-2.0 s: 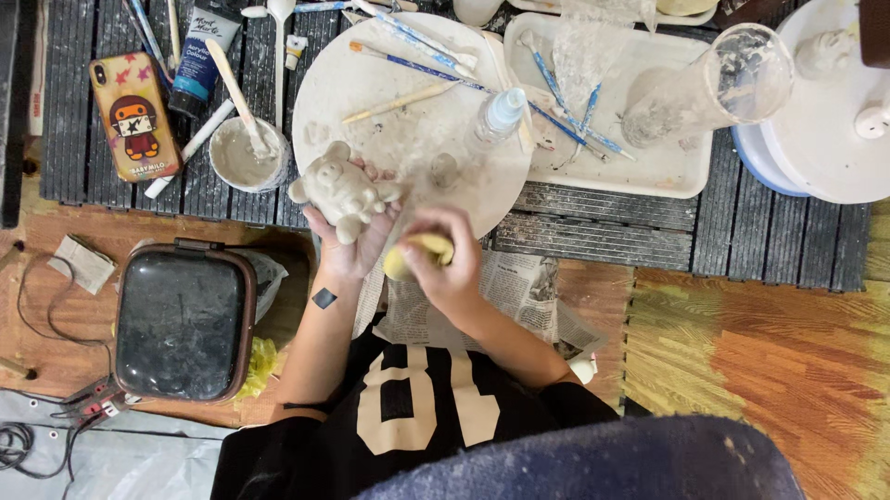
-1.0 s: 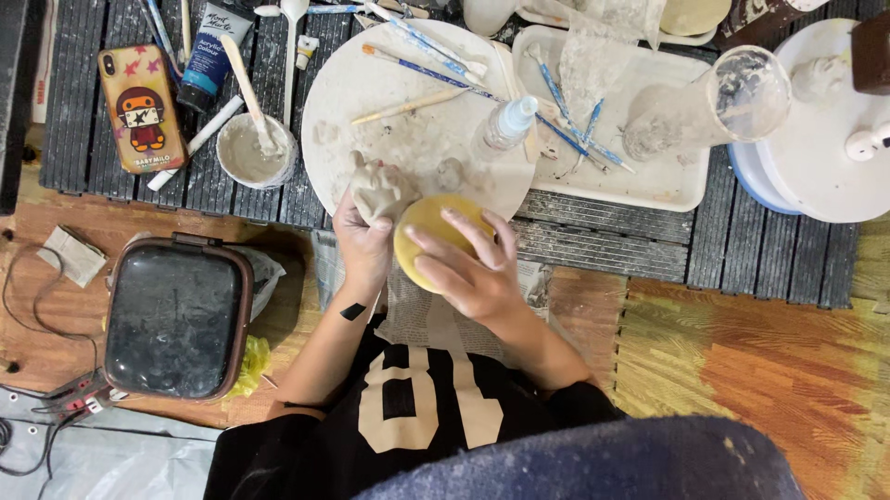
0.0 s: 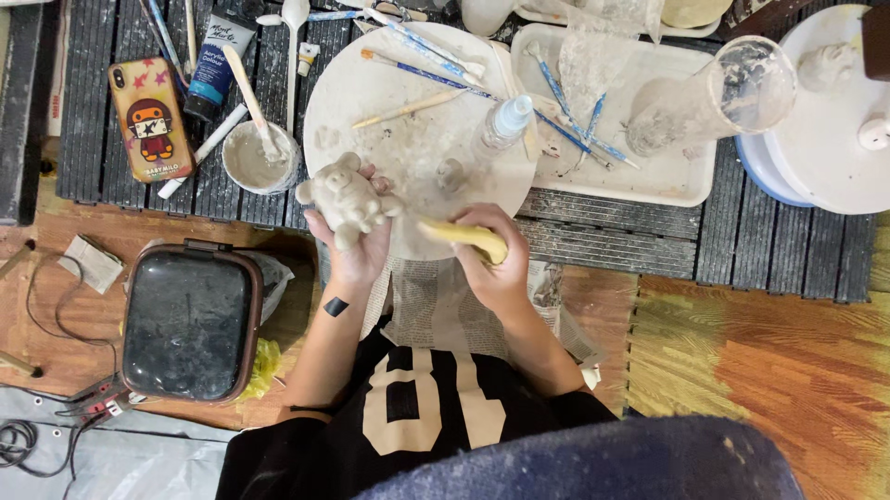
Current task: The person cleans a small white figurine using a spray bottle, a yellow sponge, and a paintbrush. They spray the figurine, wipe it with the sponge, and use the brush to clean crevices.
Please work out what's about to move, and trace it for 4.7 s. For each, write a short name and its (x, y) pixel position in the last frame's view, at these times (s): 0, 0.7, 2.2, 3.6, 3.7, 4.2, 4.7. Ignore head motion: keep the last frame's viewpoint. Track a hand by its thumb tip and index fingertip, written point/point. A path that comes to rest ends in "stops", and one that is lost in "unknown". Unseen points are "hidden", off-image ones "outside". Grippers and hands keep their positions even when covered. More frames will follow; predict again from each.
white clay bear figurine: (348, 199) (363, 205) (367, 211) (381, 211) (381, 212) (356, 199) (356, 205)
round yellow sponge: (469, 237) (427, 244) (440, 237) (430, 272) (430, 271) (424, 293) (412, 297)
left hand: (299, 214)/(348, 164) (323, 221)/(373, 173) (328, 224)/(377, 182) (345, 215)/(387, 168) (346, 214)/(388, 167) (313, 219)/(356, 167) (329, 236)/(350, 173)
right hand: (451, 238)/(464, 214) (391, 240)/(389, 220) (406, 235)/(403, 219) (408, 255)/(399, 241) (408, 256)/(401, 244) (392, 301)/(390, 250) (386, 310)/(386, 240)

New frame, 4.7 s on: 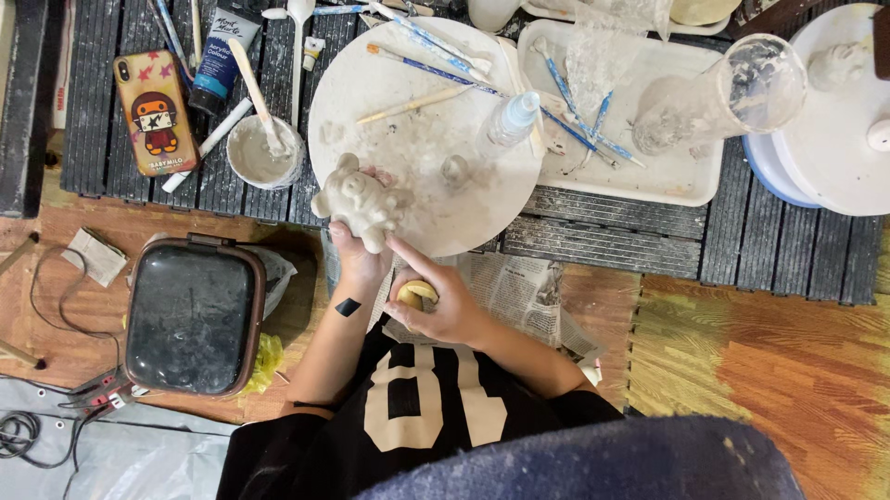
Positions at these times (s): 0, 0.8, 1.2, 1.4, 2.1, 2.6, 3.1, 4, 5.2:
round yellow sponge: (416, 294) (437, 262) (425, 242) (427, 242) (420, 242) (426, 247) (424, 248) (421, 250) (457, 197)
left hand: (333, 233)/(354, 169) (320, 225)/(350, 168) (329, 231)/(364, 174) (333, 230)/(359, 170) (328, 228)/(367, 174) (326, 227)/(361, 170) (341, 225)/(366, 165) (340, 220)/(361, 159) (312, 222)/(350, 155)
right hand: (390, 307)/(389, 236) (398, 254)/(413, 232) (391, 233)/(399, 216) (395, 230)/(406, 219) (394, 229)/(402, 216) (395, 234)/(398, 221) (405, 239)/(400, 232) (405, 236)/(401, 216) (418, 228)/(433, 204)

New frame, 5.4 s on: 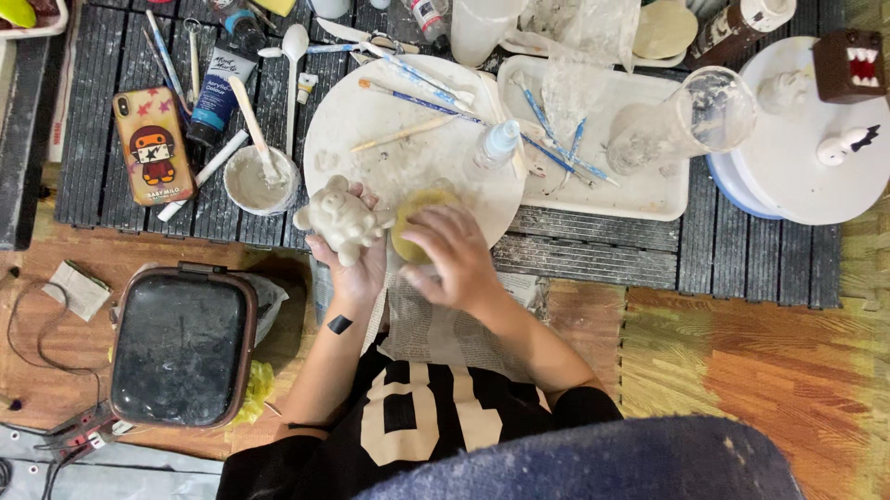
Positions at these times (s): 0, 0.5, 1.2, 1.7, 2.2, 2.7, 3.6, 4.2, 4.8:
white clay bear figurine: (342, 218) (348, 227) (342, 225) (346, 220) (364, 212) (377, 220) (368, 212) stops
blue-handled paintbrush: (555, 157) (555, 157) (560, 133) (552, 1) (510, 262) (482, 241) (464, 269) (484, 255) (468, 260)
left hand: (300, 242)/(335, 187) (303, 247)/(345, 199) (294, 243)/(347, 191) (304, 239)/(349, 188) (326, 216)/(368, 177) (341, 232)/(383, 180) (332, 222)/(374, 190) (339, 229)/(371, 178) (341, 228)/(373, 177)
right hand: (408, 262)/(414, 232) (564, 128)/(567, 114) (549, 137)/(559, 133) outside (534, 248)/(525, 243) (498, 227)/(489, 228) (471, 258)/(467, 258) (489, 241)/(479, 242) (471, 248)/(468, 249)

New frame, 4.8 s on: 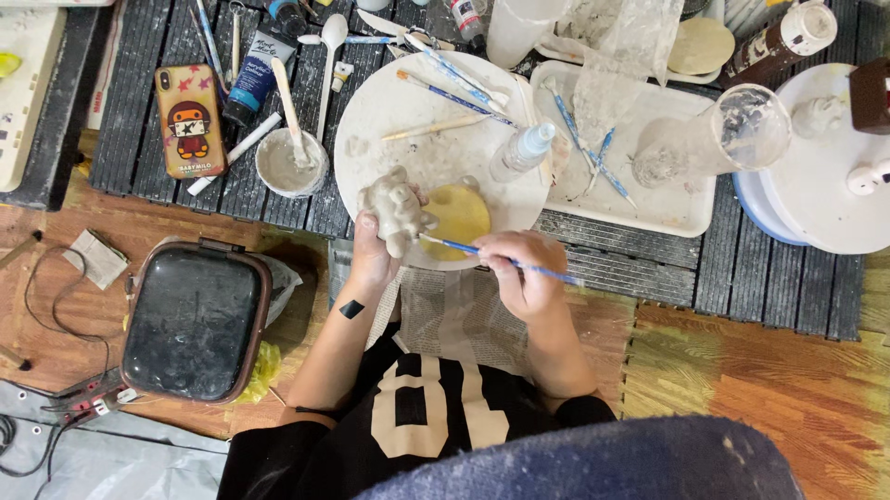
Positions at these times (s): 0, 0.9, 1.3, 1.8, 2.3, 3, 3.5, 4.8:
blue-handled paintbrush: (502, 260) (519, 248) (525, 256) (510, 255) (520, 241) (526, 243) (535, 241) (501, 271)
left hand: (366, 219)/(399, 172) (364, 214)/(400, 173) (362, 213)/(400, 176) (363, 211)/(402, 175) (360, 212)/(396, 177) (360, 206)/(400, 171) (358, 207)/(396, 180) (344, 206)/(394, 174)
right hand: (497, 250)/(493, 250) (523, 241)/(511, 241) (526, 251)/(512, 250) (516, 252)/(507, 250) (531, 237)/(520, 236) (538, 237)/(525, 234) (554, 240)/(537, 237) (498, 272)/(494, 272)

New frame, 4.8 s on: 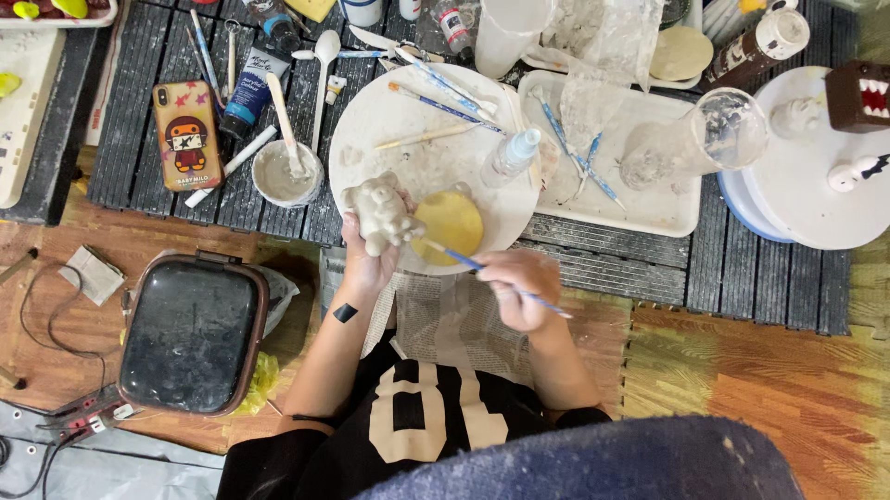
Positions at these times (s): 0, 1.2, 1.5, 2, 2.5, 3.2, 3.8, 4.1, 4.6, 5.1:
white clay bear figurine: (381, 212) (387, 214) (388, 214) (391, 215) (394, 218) (400, 221) (401, 219) (400, 220) (378, 211) (350, 227)
blue-handled paintbrush: (494, 276) (471, 275) (495, 268) (465, 293) (496, 300) (471, 310) (499, 282) (491, 298) (613, 224) (521, 207)
left hand: (340, 216)/(388, 184) (350, 218)/(393, 184) (354, 221)/(391, 181) (357, 219)/(391, 181) (361, 221)/(397, 183) (374, 230)/(408, 198) (376, 231)/(404, 196) (376, 230)/(409, 203) (340, 209)/(393, 185) (295, 225)/(375, 210)
right hand: (491, 277)/(487, 277) (447, 271)/(453, 263) (481, 264)/(480, 256) (452, 289)/(454, 283) (489, 289)/(487, 291) (467, 298)/(461, 294) (497, 281)/(489, 275) (488, 295)/(481, 286) (604, 229)/(608, 217) (530, 223)/(515, 187)

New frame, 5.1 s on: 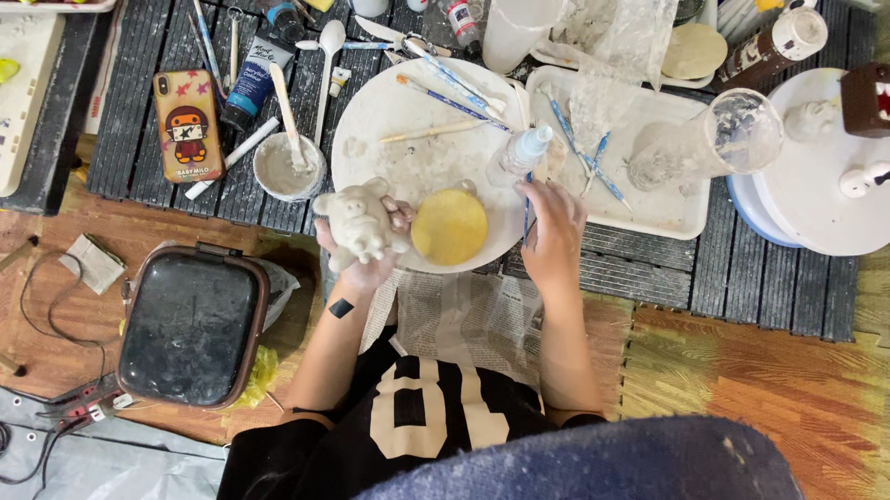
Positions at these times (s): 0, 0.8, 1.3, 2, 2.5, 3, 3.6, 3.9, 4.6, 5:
white clay bear figurine: (357, 222) (370, 207) (411, 229) (454, 214) (458, 216) (464, 214) (469, 211) (469, 211) (458, 221) (455, 224)
left hand: (303, 220)/(382, 206) (334, 220)/(387, 187) (389, 245)/(431, 183) (419, 213)/(423, 181) (435, 195)/(429, 181) (426, 218)/(424, 176) (435, 229)/(437, 179) (446, 234)/(445, 195) (430, 210)/(436, 178) (436, 221)/(450, 198)
right hand: (538, 221)/(524, 185) (473, 250)/(477, 226) (467, 211)/(410, 207) (513, 216)/(462, 199) (518, 222)/(474, 197) (530, 216)/(478, 193) (532, 215)/(478, 188) (533, 216)/(480, 188) (527, 218)/(460, 208) (524, 221)/(464, 207)

